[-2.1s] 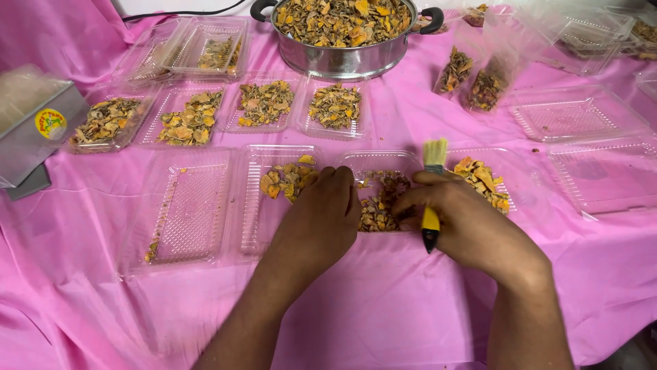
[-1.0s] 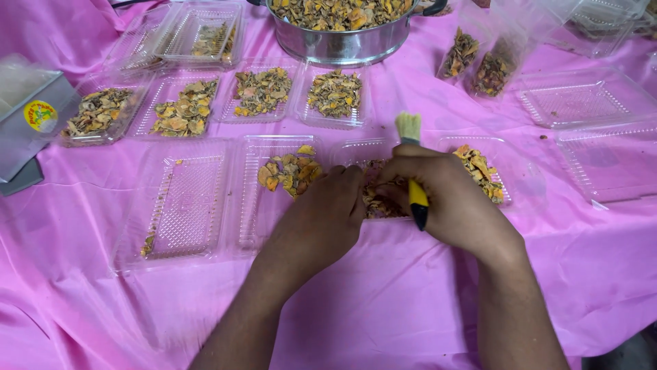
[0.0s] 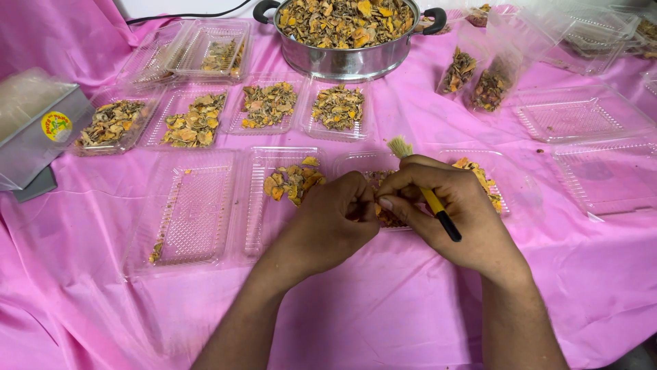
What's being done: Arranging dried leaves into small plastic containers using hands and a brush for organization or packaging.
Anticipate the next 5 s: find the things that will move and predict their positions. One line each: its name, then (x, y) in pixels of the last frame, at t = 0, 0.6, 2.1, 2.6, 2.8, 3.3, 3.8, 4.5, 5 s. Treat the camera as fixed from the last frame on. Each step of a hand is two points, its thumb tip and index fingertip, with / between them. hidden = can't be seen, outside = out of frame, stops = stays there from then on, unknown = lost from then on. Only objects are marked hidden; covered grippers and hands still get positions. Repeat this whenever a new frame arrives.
yellow-handled paintbrush: (427, 191) (425, 194) (433, 238) (415, 185) (430, 185) (447, 195) (460, 219) (426, 176) (418, 179)
small dried orange-brown leaf piece: (377, 198) (376, 200) (351, 166) (370, 180) (377, 183) (374, 187) (363, 183) hidden hidden
left hand: (366, 223)/(361, 220) (369, 218)/(365, 214) (346, 178)/(349, 184) (364, 190)/(357, 207) (368, 189)/(370, 195) (365, 208)/(364, 211) (353, 188)/(350, 197) (339, 189)/(330, 203) (346, 195)/(338, 202)
right hand: (384, 197)/(379, 202) (381, 207)/(384, 216) (408, 218)/(386, 224) (387, 186)/(378, 181) (392, 189)/(388, 181) (411, 185)/(406, 167) (430, 204)/(423, 177) (407, 197)/(381, 187) (388, 205)/(388, 196)

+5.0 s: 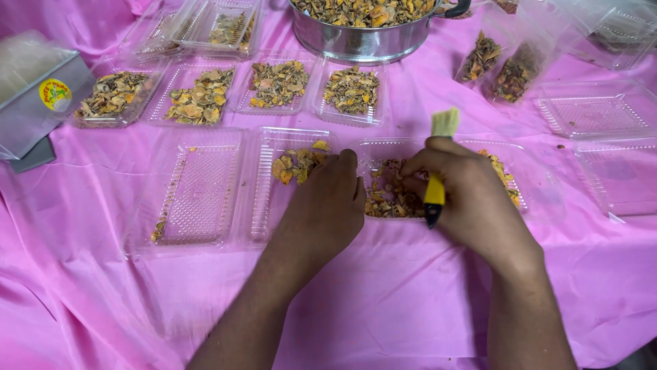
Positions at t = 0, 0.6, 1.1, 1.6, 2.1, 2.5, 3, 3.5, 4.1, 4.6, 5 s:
yellow-handled paintbrush: (438, 170) (450, 173) (401, 180) (413, 178) (405, 180) (416, 177) (438, 175) (467, 216) (464, 225) (487, 211) (445, 216)
thin dried yellow-orange leaf piece: hidden hidden hidden hidden hidden hidden (393, 190) (391, 171) (389, 150) (384, 152) (383, 153)
left hand: (358, 182)/(349, 189) (379, 184)/(368, 199) (365, 188)/(363, 196) (369, 191)/(369, 201) (371, 188)/(367, 202) (377, 189)/(373, 204) (385, 192)/(390, 204) (367, 164)/(369, 177) (362, 168)/(368, 176) (365, 162)/(367, 174) (362, 159)/(354, 181)
right hand: (404, 195)/(405, 185) (428, 179)/(415, 175) (400, 201)/(392, 199) (399, 208)/(384, 196) (385, 206)/(380, 203) (383, 206)/(386, 195) (403, 180)/(398, 186) (471, 194)/(436, 177) (466, 202)/(428, 183) (497, 205)/(466, 171) (442, 200)/(414, 181)

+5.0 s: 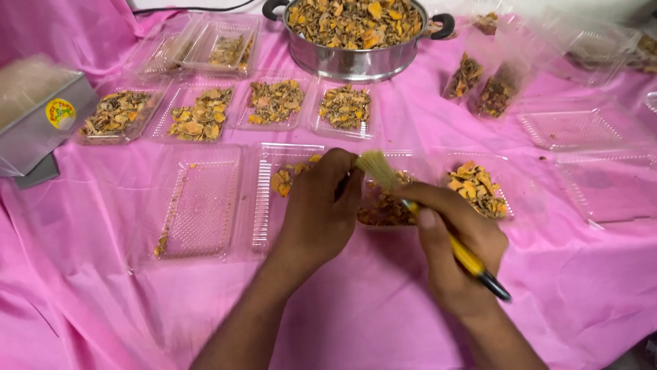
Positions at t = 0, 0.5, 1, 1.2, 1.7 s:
yellow-handled paintbrush: (432, 223) (460, 193) (452, 196) (431, 240) (475, 194)
thin dried yellow-orange leaf piece: (375, 166) (375, 166) (391, 178) (383, 175) (366, 165)
left hand: (356, 172)/(348, 192) (359, 177)/(359, 190) (375, 179)/(364, 201) (363, 173)/(357, 192) (350, 181)/(346, 190)
right hand: (429, 209)/(403, 192) (448, 177)/(427, 163) (429, 182)/(428, 159) (408, 230)/(407, 197) (445, 180)/(433, 175)

